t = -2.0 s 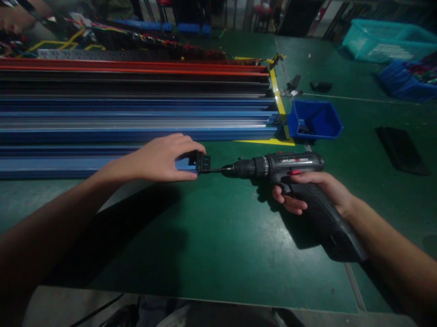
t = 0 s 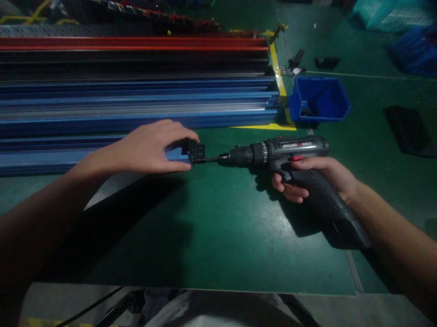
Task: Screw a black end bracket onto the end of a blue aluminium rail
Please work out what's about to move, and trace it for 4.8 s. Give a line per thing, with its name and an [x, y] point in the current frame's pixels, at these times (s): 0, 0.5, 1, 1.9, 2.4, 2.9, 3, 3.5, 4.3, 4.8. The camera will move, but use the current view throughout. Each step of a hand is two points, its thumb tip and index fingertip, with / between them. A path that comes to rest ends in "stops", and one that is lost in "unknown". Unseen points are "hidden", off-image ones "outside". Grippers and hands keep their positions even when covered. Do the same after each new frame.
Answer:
right hand: [292, 165]/[277, 179] [293, 165]/[276, 181] [292, 168]/[280, 180] [292, 172]/[282, 185] [291, 172]/[282, 186] [292, 171]/[275, 184] [293, 171]/[272, 183] [297, 177]/[275, 186] [294, 177]/[279, 187] [293, 175]/[280, 186]

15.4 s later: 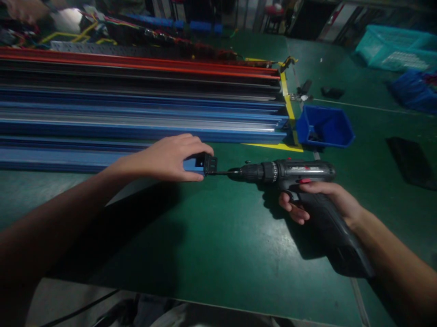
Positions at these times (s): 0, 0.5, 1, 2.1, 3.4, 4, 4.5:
right hand: [300, 187]/[281, 193] [299, 186]/[285, 198] [299, 186]/[284, 197] [301, 186]/[285, 199] [302, 188]/[284, 200] [301, 187]/[283, 200] [301, 188]/[287, 201]

